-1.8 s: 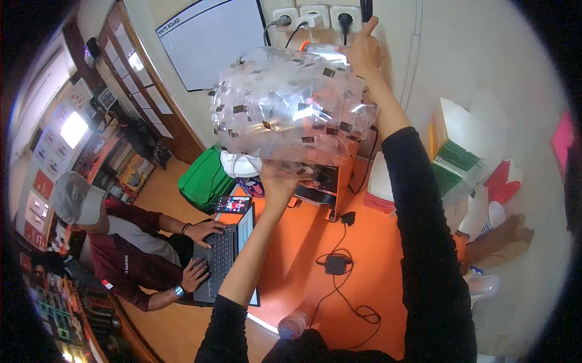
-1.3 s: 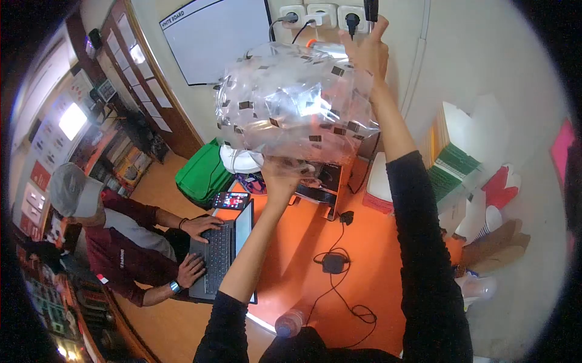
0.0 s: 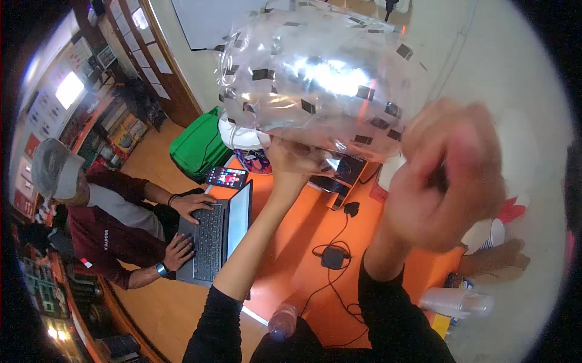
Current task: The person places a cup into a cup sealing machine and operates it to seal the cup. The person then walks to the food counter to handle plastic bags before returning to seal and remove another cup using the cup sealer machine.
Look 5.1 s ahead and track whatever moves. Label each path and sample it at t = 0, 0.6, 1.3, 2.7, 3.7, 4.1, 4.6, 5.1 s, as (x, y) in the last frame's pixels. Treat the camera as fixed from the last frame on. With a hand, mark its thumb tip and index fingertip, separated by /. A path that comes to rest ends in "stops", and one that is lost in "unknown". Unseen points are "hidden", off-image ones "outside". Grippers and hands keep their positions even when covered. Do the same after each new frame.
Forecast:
metal sealer lever with black grip: (435, 172) (360, 221) (342, 166) hidden hidden hidden hidden hidden
small silver can: hidden hidden hidden hidden outside (97, 317) (55, 274) (56, 273)
left hand: (322, 148)/(315, 132) (314, 152)/(310, 141) (319, 167)/(308, 154) unknown
right hand: (471, 148)/(426, 149) (318, 285)/(328, 274) (333, 302)/(362, 277) unknown

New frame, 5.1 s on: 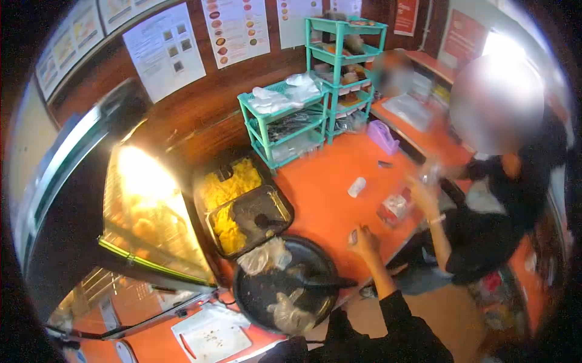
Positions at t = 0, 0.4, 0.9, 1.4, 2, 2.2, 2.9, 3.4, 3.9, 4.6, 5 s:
clear plastic bag: hidden hidden (303, 144) (305, 145) (322, 131) (324, 128) (330, 243) (345, 300) (336, 356) outside outside
left hand: (267, 316)/(268, 316) (264, 315)/(265, 319) (264, 324)/(267, 328) (266, 327)/(270, 331) (268, 340)/(273, 344) (269, 327)/(276, 330) (306, 223)/(331, 220) (333, 321)/(338, 295) outside/(337, 345) (364, 358)/(368, 348) outside
right hand: (347, 243)/(358, 226) (307, 149)/(306, 144) (304, 148)/(305, 144) (309, 145)/(308, 142) (320, 126)/(318, 123) (322, 117)/(321, 114) (345, 285)/(343, 280) (362, 291)/(363, 286) outside/(345, 361) outside outside

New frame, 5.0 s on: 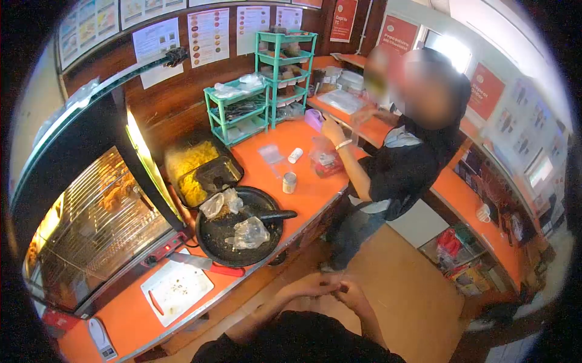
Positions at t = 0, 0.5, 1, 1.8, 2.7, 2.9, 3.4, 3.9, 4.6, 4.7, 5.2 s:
clear plastic bag: (335, 289) (341, 299) (335, 307) (332, 293) (324, 299) (327, 297) (320, 293) (304, 266) (297, 255) (301, 250) (306, 254)
left hand: (337, 288)/(329, 291) (335, 297)/(335, 305) (331, 305)/(333, 310) (325, 297)/(326, 295) (318, 294)/(318, 288) (324, 293)/(322, 288) (316, 285)/(312, 284) (292, 266)/(289, 261) (279, 259)/(270, 262) (283, 254)/(274, 258) (298, 249)/(293, 238)
right hand: (330, 290)/(332, 292) (340, 302)/(345, 303) (337, 312)/(345, 310) (337, 289)/(340, 285) (333, 285)/(337, 275) (332, 283)/(334, 277) (322, 288)/(322, 280) (322, 263)/(330, 260) (313, 248)/(325, 255) (322, 240)/(331, 247) (323, 241)/(327, 247)

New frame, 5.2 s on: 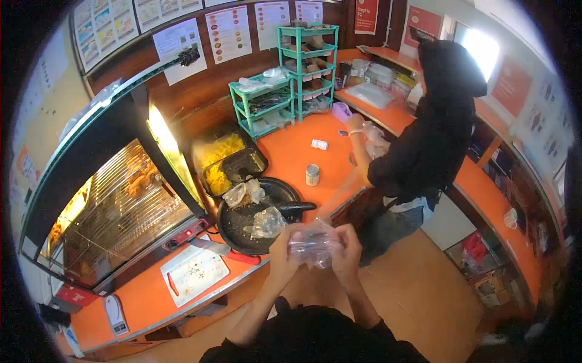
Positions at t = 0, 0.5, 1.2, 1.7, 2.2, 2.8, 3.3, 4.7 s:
small silver can: (312, 175) (312, 175) (312, 175) (312, 175) (312, 175) (312, 175) (312, 175) outside
clear plastic bag: (312, 245) (308, 250) (307, 251) (288, 225) (285, 197) (290, 196) (302, 189) outside
left hand: (303, 240)/(299, 228) (301, 246)/(293, 242) (303, 258)/(297, 248) (260, 229)/(255, 216) (268, 209)/(262, 199) (282, 198)/(278, 188) (293, 202)/(280, 192) outside
right hand: (330, 234)/(334, 241) (325, 240)/(325, 242) (311, 243)/(313, 246) (315, 214)/(317, 218) (299, 183)/(306, 188) (296, 190)/(302, 186) (304, 179)/(314, 174) outside

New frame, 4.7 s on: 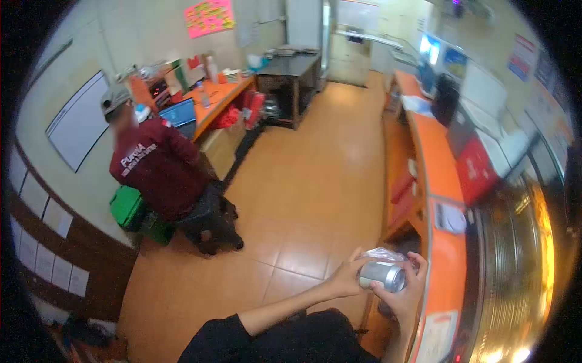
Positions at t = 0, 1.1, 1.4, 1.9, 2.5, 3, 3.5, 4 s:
small silver can: (383, 277) (257, 91) (240, 76) (219, 82) (218, 84) (216, 84) (212, 75) (212, 75)
clear plastic bag: (382, 258) (256, 87) (238, 74) (217, 80) (217, 83) (215, 83) (211, 77) (211, 77)
left hand: (362, 264)/(369, 238) (258, 91)/(255, 85) (238, 77)/(236, 71) (218, 82)/(215, 79) (220, 86)/(215, 86) (214, 81)/(211, 81) (176, 81)/(178, 85) (163, 63)/(154, 58)
right hand: (363, 259)/(385, 241) (258, 90)/(256, 86) (240, 77)/(237, 72) (220, 82)/(218, 80) (219, 81)/(217, 80) (217, 86)/(215, 85) (175, 65)/(174, 66) (167, 58)/(167, 63)

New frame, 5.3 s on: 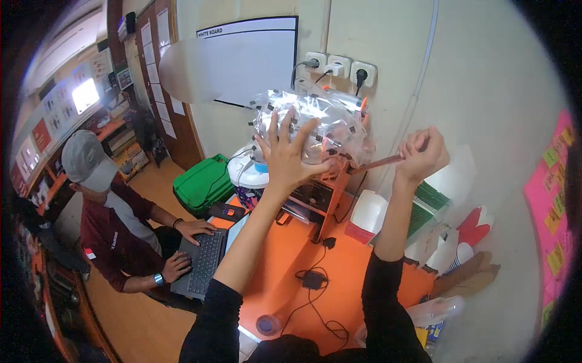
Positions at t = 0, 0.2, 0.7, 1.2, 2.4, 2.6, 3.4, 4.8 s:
metal sealer lever with black grip: (393, 159) (387, 157) (372, 159) (366, 161) (378, 77) (374, 100) (375, 100) (385, 106)
right hand: (432, 128)/(421, 149) (424, 127)/(413, 150) (389, 136)/(379, 156) (357, 149)/(352, 165) (388, 57)/(382, 71) (392, 53)/(384, 67) (389, 57)/(389, 59) (388, 58)/(389, 61)

